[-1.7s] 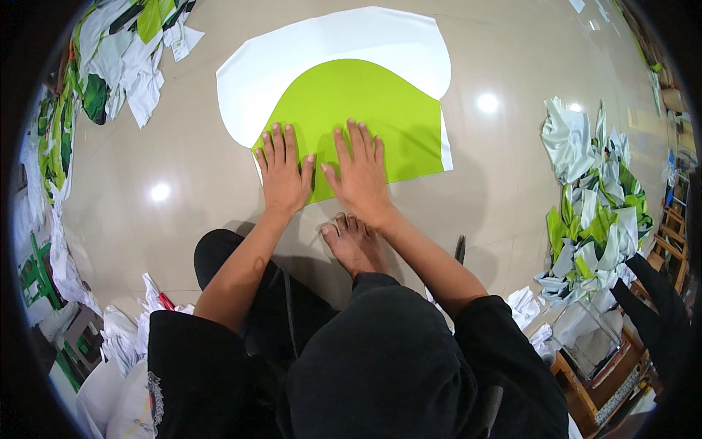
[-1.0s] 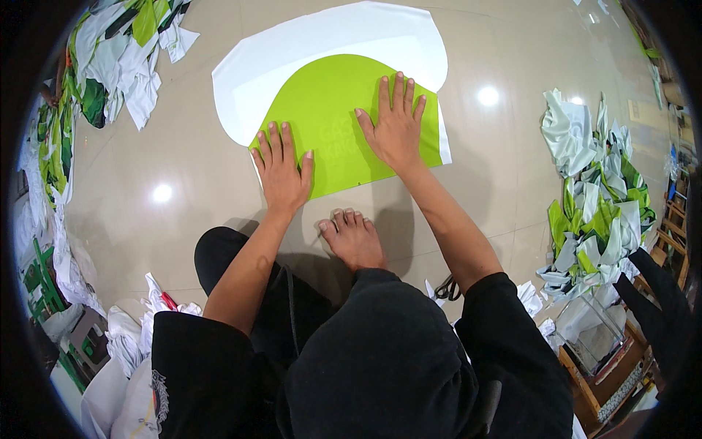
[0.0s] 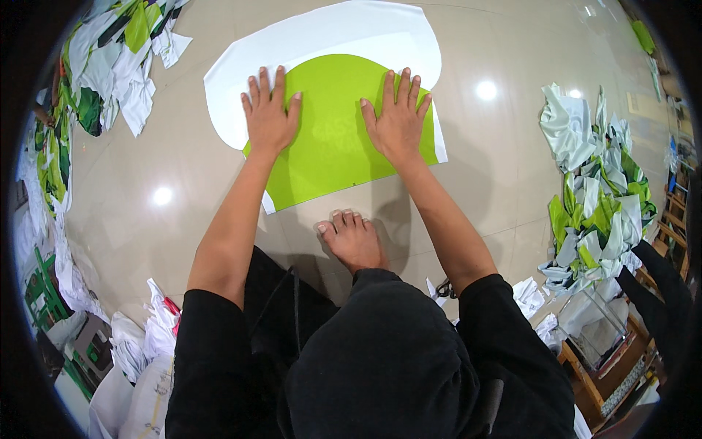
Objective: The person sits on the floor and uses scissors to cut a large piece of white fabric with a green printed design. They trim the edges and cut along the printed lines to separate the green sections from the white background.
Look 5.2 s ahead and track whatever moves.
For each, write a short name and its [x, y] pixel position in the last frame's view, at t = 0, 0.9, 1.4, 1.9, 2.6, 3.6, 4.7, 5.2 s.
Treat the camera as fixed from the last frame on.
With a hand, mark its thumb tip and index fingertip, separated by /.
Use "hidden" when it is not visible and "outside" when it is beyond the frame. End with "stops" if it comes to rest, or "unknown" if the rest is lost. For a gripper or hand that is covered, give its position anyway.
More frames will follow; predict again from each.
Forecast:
green and white fabric panel: [332, 103] [334, 102] [319, 98] [317, 99] [320, 97] [320, 98] hidden hidden
large black scissors: [448, 288] [448, 288] [460, 263] [459, 268] [468, 255] [442, 200] stops
left hand: [298, 95]/[280, 68] [339, 100]/[325, 66] [352, 116]/[341, 81] [403, 149]/[401, 114] [403, 157]/[400, 151] [392, 136]/[388, 105] unknown
right hand: [366, 101]/[396, 74] [389, 112]/[422, 89] [456, 256]/[466, 252] [447, 292]/[460, 283] [451, 282]/[456, 279] [435, 220]/[445, 232] [432, 220]/[441, 232] [430, 219]/[438, 230]

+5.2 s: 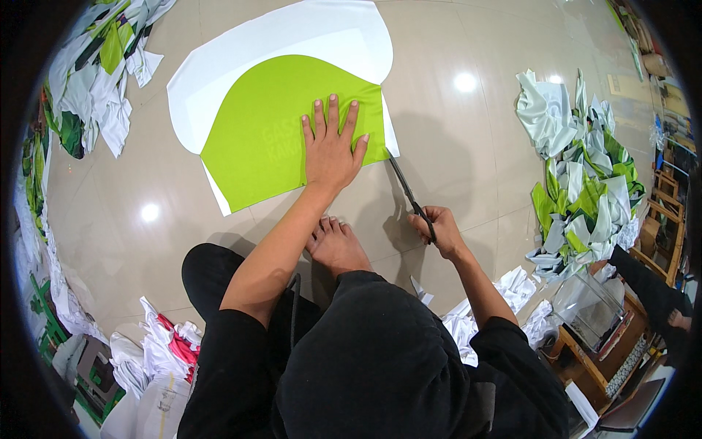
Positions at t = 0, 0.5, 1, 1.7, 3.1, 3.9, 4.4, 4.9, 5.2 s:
large black scissors: [412, 199] [410, 199] [402, 195] [392, 196] [387, 178] [387, 172] [387, 167] [386, 157] [387, 154]
right hand: [409, 217]/[418, 227] [408, 216]/[416, 226] [397, 214]/[407, 226] [384, 212]/[391, 226] [377, 196]/[383, 210] [377, 190]/[384, 204] [376, 184]/[384, 196] [376, 175]/[383, 190] [376, 171]/[383, 186]

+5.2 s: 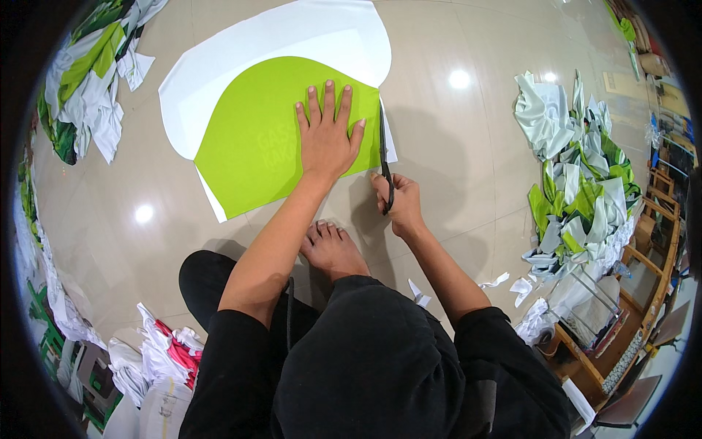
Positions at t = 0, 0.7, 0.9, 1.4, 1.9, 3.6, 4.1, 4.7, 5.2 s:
green and white fabric panel: [282, 108] [282, 107] [282, 107] [281, 109] [280, 128] hidden hidden [282, 128] [282, 127]
large black scissors: [384, 157] [384, 148] [384, 146] [391, 162] [429, 176] [413, 180] [407, 182] [403, 183] [398, 179]
narrow white fabric strip: hidden hidden hidden [388, 135] [406, 151] stops
right hand: [373, 175]/[380, 189] [372, 165]/[379, 178] [373, 162]/[379, 176] [381, 178]/[389, 193] [420, 196]/[425, 208] [422, 201]/[436, 204] [413, 202]/[431, 207] [407, 204]/[421, 212] [402, 201]/[415, 209]

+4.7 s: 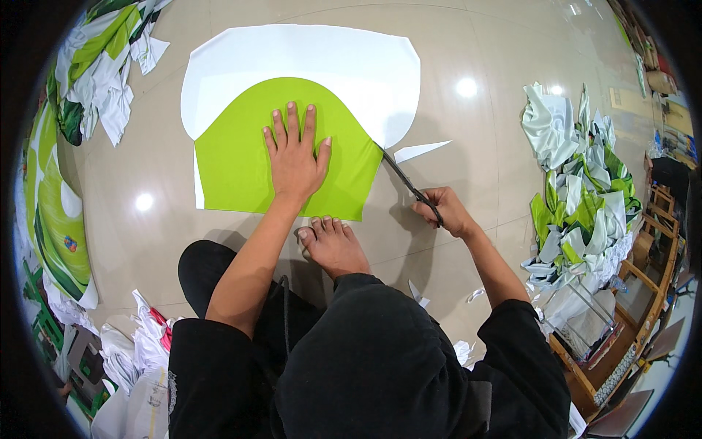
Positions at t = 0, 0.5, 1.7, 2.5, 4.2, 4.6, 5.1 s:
large black scissors: [409, 184] [404, 180] [396, 169] [390, 161] [374, 132] [371, 125] [366, 118]
right hand: [412, 206]/[425, 214] [408, 202]/[419, 211] [401, 191]/[410, 199] [391, 182]/[403, 189] [379, 156]/[390, 163] [374, 148]/[391, 155] [372, 140]/[390, 148]

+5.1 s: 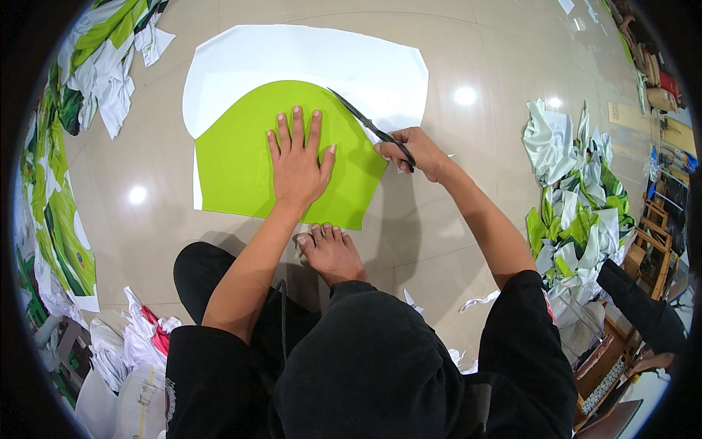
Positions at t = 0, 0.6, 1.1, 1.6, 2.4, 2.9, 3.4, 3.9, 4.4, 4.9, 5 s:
large black scissors: [371, 126] [367, 112] [369, 112] [359, 101] [353, 92] [354, 92] [345, 85] [339, 80] [336, 78] [331, 73] [328, 73]
right hand: [376, 150]/[393, 158] [376, 136]/[394, 142] [379, 135]/[397, 139] [371, 124]/[392, 127] [368, 114]/[391, 111] [369, 113]/[390, 111] [361, 105]/[382, 103] [356, 98]/[376, 94] [355, 96]/[374, 90] [352, 91]/[371, 83] [347, 89]/[366, 82]

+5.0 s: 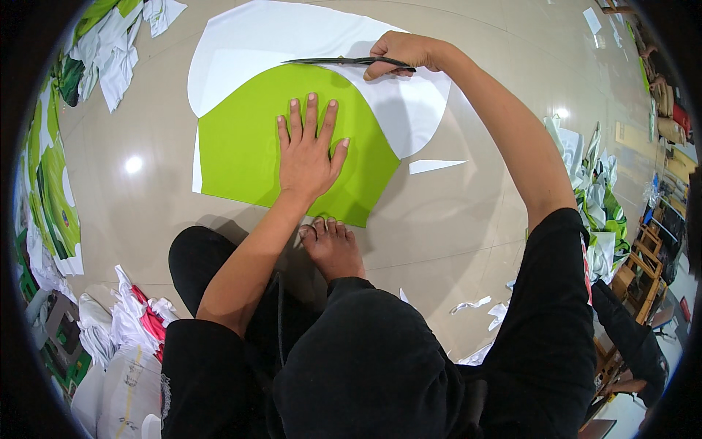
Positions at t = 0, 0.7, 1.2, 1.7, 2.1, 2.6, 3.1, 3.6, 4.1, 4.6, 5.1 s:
green and white fabric panel: [303, 110] [304, 109] [306, 112] [347, 118] [348, 121] [343, 121] stops
large black scissors: [349, 60] [369, 58] [360, 42] [449, 142] [452, 154] [442, 150] [383, 211] [383, 195] stops
right hand: [367, 80]/[388, 75] [392, 81]/[411, 72] [354, 77]/[390, 42] [423, 155]/[465, 157] [431, 179]/[465, 170] [420, 175]/[441, 175] [368, 229]/[373, 245] [368, 207]/[371, 226] [365, 207]/[367, 226] stops

